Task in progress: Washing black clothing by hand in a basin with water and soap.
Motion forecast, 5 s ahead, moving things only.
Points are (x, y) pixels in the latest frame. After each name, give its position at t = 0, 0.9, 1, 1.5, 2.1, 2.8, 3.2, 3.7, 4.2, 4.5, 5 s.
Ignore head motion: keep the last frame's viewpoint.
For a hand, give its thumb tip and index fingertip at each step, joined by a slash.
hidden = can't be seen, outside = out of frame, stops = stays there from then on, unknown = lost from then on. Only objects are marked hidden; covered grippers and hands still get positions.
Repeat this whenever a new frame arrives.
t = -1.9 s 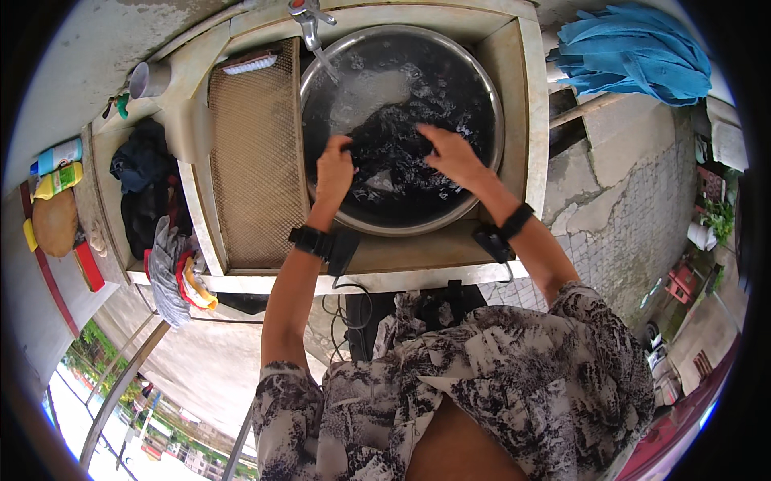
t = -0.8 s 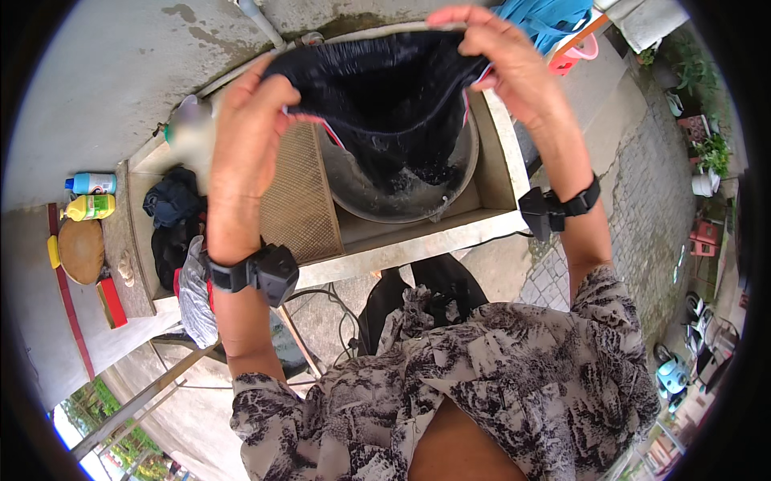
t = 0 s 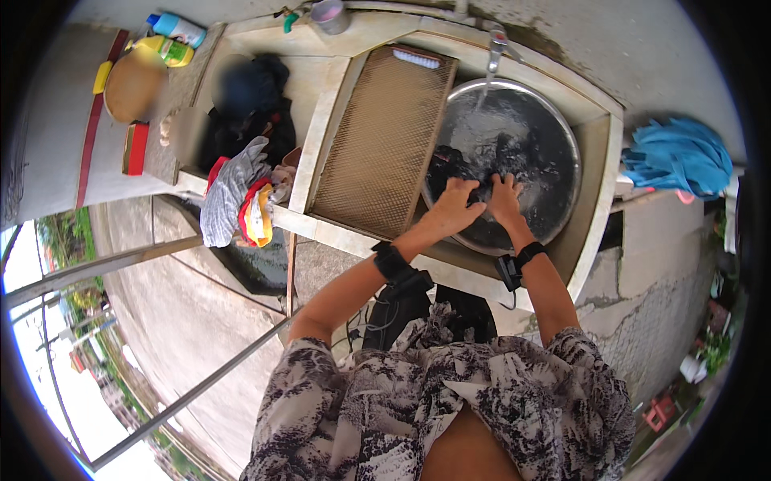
black shorts with red stripe: (476, 174) (568, 213) (567, 181) (535, 190) (532, 175) (511, 169) (498, 208) (230, 187) (198, 192) (195, 176) (195, 176)
navy elastic-waist trousers: (251, 84) (251, 84) (251, 84) (251, 84) (251, 84) (251, 84) (251, 84) (251, 84) (251, 84) (251, 84) (266, 81)
left hand: (483, 204)/(475, 180) (501, 157)/(515, 166) (495, 173)/(510, 181) (505, 188)/(525, 194) (484, 134)/(506, 139) (539, 231)/(546, 230) (522, 248)/(514, 245) (244, 183)/(237, 166) (209, 213)/(219, 206) (193, 206)/(187, 190) (199, 195)/(201, 179)
right hand: (487, 194)/(490, 172) (636, 248)/(640, 200) (660, 186)/(654, 157) (541, 222)/(535, 206) (601, 168)/(571, 148) (498, 149)/(504, 153) (493, 179)/(500, 172) (322, 116)/(327, 115) (213, 157)/(236, 143) (239, 110)/(252, 70) (261, 88)/(275, 54)

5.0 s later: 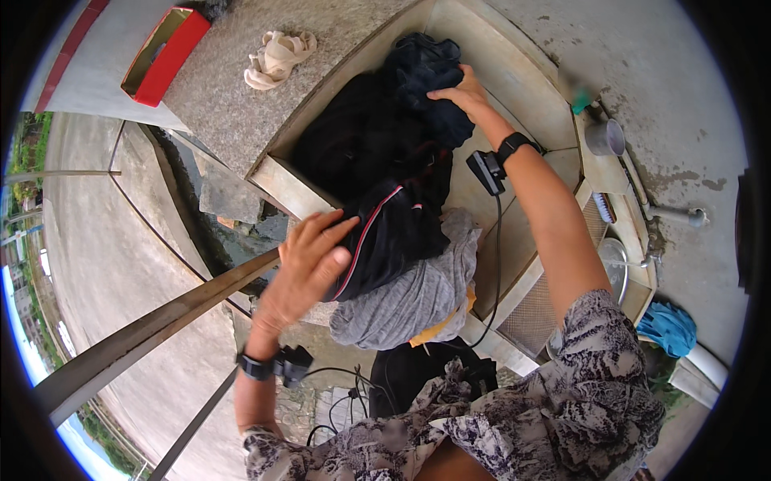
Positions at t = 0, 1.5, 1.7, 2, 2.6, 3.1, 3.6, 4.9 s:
navy elastic-waist trousers: (431, 84) (582, 306) (584, 291) (590, 279) (582, 292) (620, 281) (620, 281) (637, 317)
plain black garment: (355, 138) (503, 209) (573, 288) (561, 278) (537, 274) (552, 279) (540, 302) (560, 309)
left hand: (351, 257)/(343, 213) outside/(380, 288) (574, 311)/(577, 270) (548, 284)/(564, 276) (518, 286)/(515, 274) (546, 306)/(538, 288) (534, 325)/(551, 276) (570, 303)/(568, 277)
right hand: (430, 94)/(459, 62) (584, 317)/(603, 301) (569, 317)/(597, 288) (577, 296)/(586, 274) (562, 281)/(570, 259) (577, 302)/(583, 284) (554, 301)/(573, 273) (667, 321)/(663, 316)

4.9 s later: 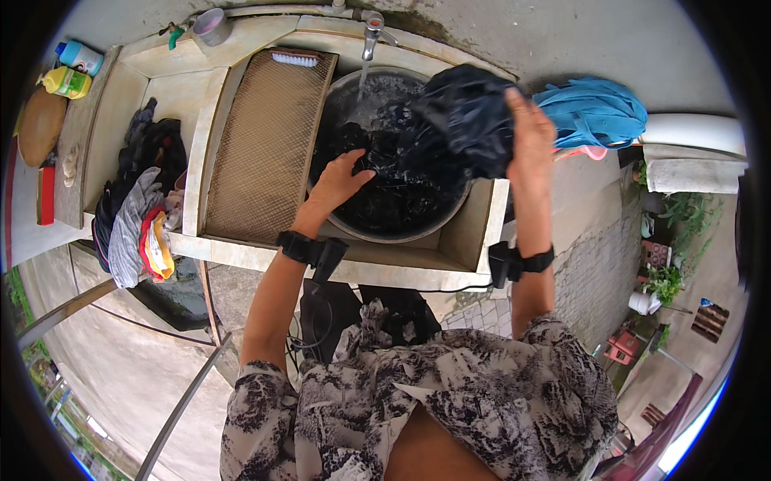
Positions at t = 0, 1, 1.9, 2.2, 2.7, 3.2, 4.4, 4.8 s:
navy elastic-waist trousers: (458, 123) (395, 161) (397, 137) (385, 140) (390, 134) (385, 120) (380, 138) (374, 105)
plain black garment: (379, 186) hidden hidden hidden hidden hidden (412, 206) (412, 206)
left hand: (373, 172)/(360, 149) (380, 114)/(387, 127) (386, 174)/(401, 144) (371, 172)/(386, 141) (376, 175)/(377, 152) (346, 152)/(341, 139) (365, 147)/(362, 132) (401, 72)/(390, 40)
right hand: (511, 90)/(502, 92) (420, 214)/(441, 180) (426, 181)/(459, 143) (403, 189)/(419, 143) (422, 168)/(447, 163) (342, 107)/(385, 85) (376, 171)/(394, 156) (416, 131)/(413, 118)

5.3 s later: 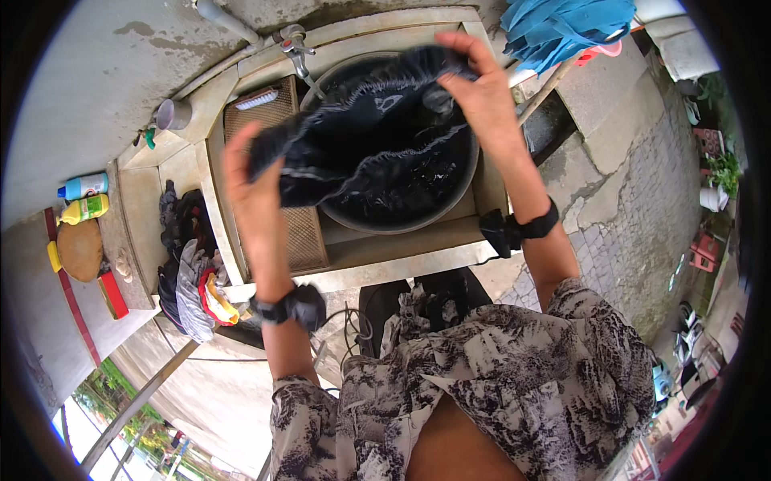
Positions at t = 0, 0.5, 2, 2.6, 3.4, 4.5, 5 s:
navy elastic-waist trousers: (367, 132) (379, 138) (380, 189) (354, 131) (375, 139) (381, 131) (381, 102)
left hand: (262, 155)/(229, 121) (370, 176)/(346, 138) (324, 226)/(316, 215) (377, 39)/(377, 0) (365, 182)/(347, 154) (288, 135)/(290, 118) unknown
right hand: (441, 62)/(446, 22) (393, 165)/(390, 125) (439, 220)/(463, 209) (349, 197)/(364, 179) (410, 169)/(397, 132) (468, 84)/(448, 78) unknown

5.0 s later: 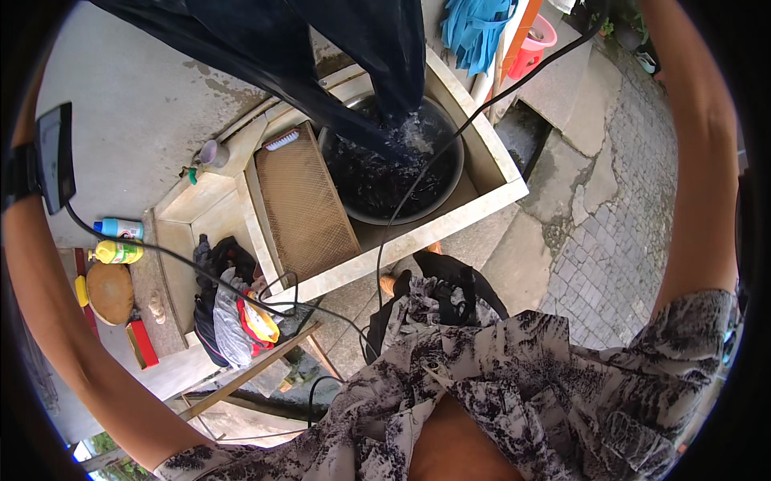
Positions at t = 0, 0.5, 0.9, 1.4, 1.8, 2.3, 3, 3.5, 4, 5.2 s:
navy elastic-waist trousers: (367, 123) (363, 101) (340, 83) (309, 67) (356, 166) (363, 167) (364, 172) (357, 192) (372, 206) (372, 156)
scrub brush with white bristles: (282, 141) (282, 141) (282, 141) (282, 141) (282, 141) (282, 141) (282, 141) (301, 116) (303, 116) (435, 133)

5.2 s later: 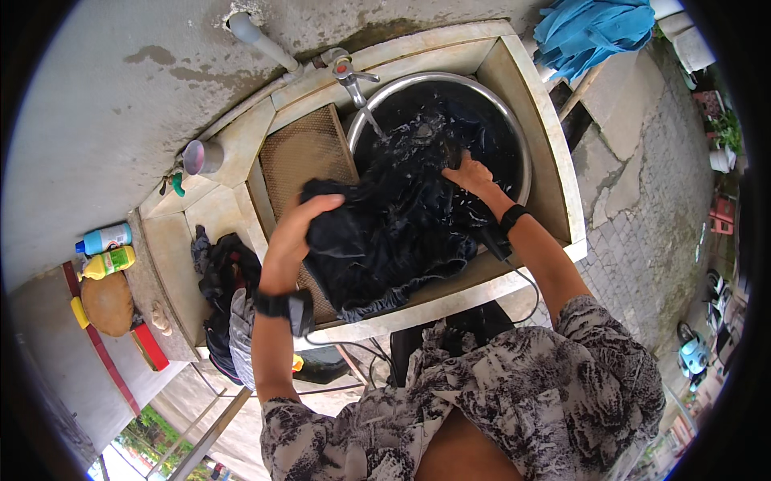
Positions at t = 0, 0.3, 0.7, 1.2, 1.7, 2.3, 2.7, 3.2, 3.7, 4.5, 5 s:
navy elastic-waist trousers: (385, 234) (364, 228) (377, 220) (359, 212) (335, 211) (324, 230) (345, 214) (330, 226) stops
scrub brush with white bristles: (455, 156) (460, 155) (430, 137) (459, 165) (421, 143) (304, 176) (338, 169) (406, 145) (365, 202) (422, 177) (377, 190)
left hand: (334, 195)/(338, 186) (230, 171)/(212, 148) (344, 189)/(322, 163) (331, 184)/(307, 161) (356, 290)/(363, 278) (350, 297)/(347, 280) (397, 278)/(393, 258) (290, 262)/(286, 249) (213, 160)/(204, 143) (212, 150)/(196, 146) (380, 287)/(370, 260)
right hand: (444, 169)/(467, 148) (451, 171)/(472, 146) (434, 160)/(441, 118) (449, 176)/(458, 157) (427, 143)/(443, 121) (337, 167)/(329, 133) (370, 164)/(366, 128) (406, 150)/(429, 121) (388, 209)/(394, 165) (432, 182)/(445, 146) (395, 189)/(407, 152)

